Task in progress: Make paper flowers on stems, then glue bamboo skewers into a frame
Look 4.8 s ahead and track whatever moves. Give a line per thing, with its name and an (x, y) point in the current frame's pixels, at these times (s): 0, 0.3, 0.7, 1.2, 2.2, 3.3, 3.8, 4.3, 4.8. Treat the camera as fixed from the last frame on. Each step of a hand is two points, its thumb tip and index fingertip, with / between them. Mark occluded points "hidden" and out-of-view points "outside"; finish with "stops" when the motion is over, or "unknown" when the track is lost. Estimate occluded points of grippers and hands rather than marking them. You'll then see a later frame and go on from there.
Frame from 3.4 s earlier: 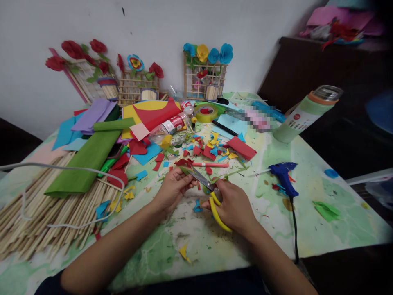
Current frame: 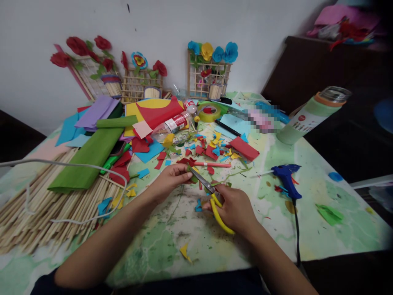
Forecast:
green paper leaf: (188, 168) (188, 168) (189, 168) (189, 169) (189, 170) (182, 172) (183, 175) stops
left hand: (194, 175)/(195, 176) (194, 174)/(192, 177) (192, 170)/(190, 173) (192, 170)/(190, 170) (192, 172)/(189, 174) (186, 177)/(182, 168) (188, 181)/(184, 171) (190, 186)/(185, 175) (190, 185)/(184, 176)
right hand: (209, 200)/(214, 194) (209, 200)/(213, 195) (209, 199)/(213, 195) (209, 200)/(212, 194) (209, 200)/(212, 195) (211, 193)/(217, 172) (205, 202)/(209, 178) (205, 203)/(208, 180) (203, 207)/(207, 181)

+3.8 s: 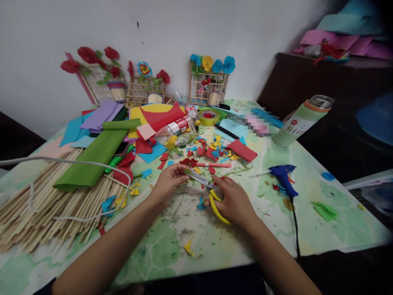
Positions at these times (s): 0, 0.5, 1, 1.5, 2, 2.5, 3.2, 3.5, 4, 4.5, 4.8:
scissors with yellow and red handles: (212, 191) (212, 193) (212, 194) (212, 193) (211, 193) (212, 193) (238, 176) (240, 177) (246, 179) stops
green paper leaf: (187, 172) (186, 173) (185, 172) (186, 172) (186, 171) (187, 171) (178, 168) (186, 174) (191, 180) (200, 174) (199, 173)
left hand: (192, 178)/(188, 169) (194, 182)/(189, 173) (194, 181)/(188, 173) (194, 180)/(186, 172) (193, 180)/(186, 172) (193, 180)/(187, 172) (178, 165)/(173, 162) (186, 170)/(183, 168) (192, 173)/(190, 174) (190, 179)/(183, 183) (187, 182)/(185, 184)
right hand: (208, 199)/(211, 176) (208, 200)/(210, 178) (206, 204)/(209, 179) (205, 204)/(209, 179) (206, 203)/(209, 180) (208, 201)/(209, 181) (241, 180)/(244, 177) (212, 175)/(217, 173) (197, 180)/(200, 188) (202, 178)/(205, 185) (204, 176)/(206, 185)

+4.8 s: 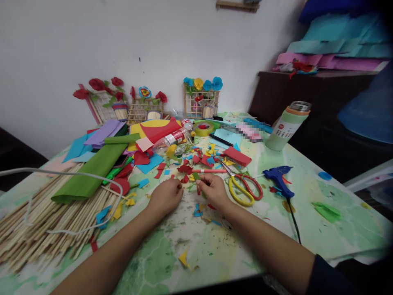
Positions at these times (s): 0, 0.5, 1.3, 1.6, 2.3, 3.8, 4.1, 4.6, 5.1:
yellow paper flower on a stem: (171, 152) (165, 126) (159, 131) (174, 130) (195, 133) (199, 138) (196, 137) (220, 143) (226, 145)
left hand: (182, 189)/(181, 192) (182, 177)/(180, 176) (189, 183)/(187, 180) (192, 184)/(189, 182) (194, 190)/(193, 181) (189, 183)/(186, 178) (186, 181)/(183, 176) (195, 188)/(194, 180) (194, 187)/(193, 179)
right hand: (198, 181)/(200, 189) (196, 181)/(196, 188) (200, 184)/(191, 172) (200, 188)/(190, 173) (194, 184)/(195, 185) (201, 182)/(202, 182) (202, 191)/(203, 191) (199, 175)/(199, 181) (201, 177)/(203, 183)

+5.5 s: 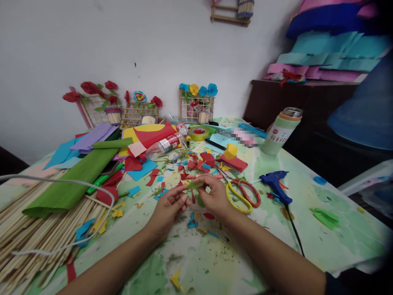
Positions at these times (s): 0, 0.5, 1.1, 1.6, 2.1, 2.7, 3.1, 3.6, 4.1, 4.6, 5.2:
yellow paper flower on a stem: (230, 152) (184, 133) (177, 141) (187, 143) (174, 138) (173, 137) (174, 137) (180, 139) (179, 137) (169, 136) (165, 139)
right hand: (200, 187)/(193, 184) (197, 181)/(195, 182) (194, 186)/(193, 187) (194, 187)/(192, 190) (200, 177)/(196, 189) (194, 188)/(190, 187) (197, 185)/(193, 190) (197, 191)/(187, 182) (200, 190)/(191, 185) (230, 170)/(231, 171) (275, 184)/(282, 188)

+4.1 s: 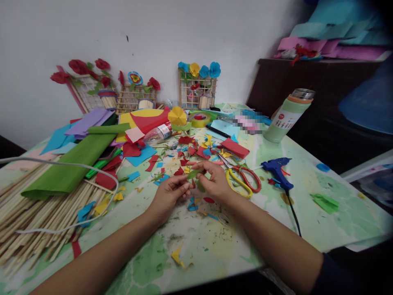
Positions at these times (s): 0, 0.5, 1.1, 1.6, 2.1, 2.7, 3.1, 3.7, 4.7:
blue hot glue gun: (277, 170) (277, 170) (281, 163) (281, 148) (213, 198) (209, 182) (206, 190) (203, 191) (202, 190)
yellow paper flower on a stem: (177, 120) (167, 118) (163, 122) (162, 124) (162, 123) (161, 127) (160, 127) (153, 126) (153, 124)
green paper leaf: (192, 175) (192, 172) (190, 170) (189, 170) (190, 170) (189, 170) (186, 169) stops
left hand: (192, 185)/(191, 177) (191, 182)/(187, 175) (189, 181)/(186, 173) (188, 180)/(186, 173) (189, 180)/(187, 173) (188, 180)/(188, 174) (187, 178)/(186, 171) (185, 177)/(184, 170) (187, 178)/(187, 172)
right hand: (200, 176)/(191, 170) (232, 156)/(233, 157) (277, 171)/(284, 174) (267, 159)/(280, 151) (209, 208)/(213, 199) (202, 189)/(206, 186) (199, 200)/(204, 197) (198, 200)/(208, 202) (197, 198)/(210, 200)

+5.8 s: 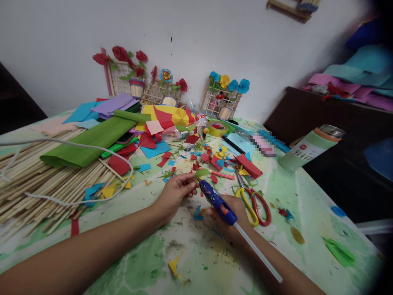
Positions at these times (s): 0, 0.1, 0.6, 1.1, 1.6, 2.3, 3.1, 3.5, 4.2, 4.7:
blue hot glue gun: (217, 202) (217, 202) (266, 172) (261, 183) stops
yellow paper flower on a stem: (181, 121) (180, 121) (175, 118) (175, 119) (176, 116) (177, 116) (171, 115) (170, 115) (177, 121) (179, 122)
green paper leaf: (201, 173) (200, 171) (198, 169) (197, 168) (198, 169) (199, 169) (192, 169) (193, 159) (191, 165) (188, 167)
green paper leaf: (210, 196) (210, 196) (210, 196) (210, 196) (210, 195) (210, 192) (192, 172) (190, 167) (192, 170) (190, 171)
left hand: (200, 184)/(200, 177) (199, 182)/(198, 175) (196, 179)/(193, 171) (196, 179)/(194, 171) (197, 179)/(195, 173) (198, 180)/(196, 173) (197, 179)/(197, 176) (196, 178)/(197, 171) (196, 180)/(198, 177) (197, 181)/(197, 179)
right hand: (208, 208)/(220, 215) (207, 209)/(219, 216) (254, 179)/(263, 184) (218, 191)/(213, 189) (217, 196)/(208, 194) (218, 193)/(209, 192) (193, 171)/(194, 171) (193, 163)/(195, 164) (194, 168)/(194, 168) (194, 169)/(192, 169)

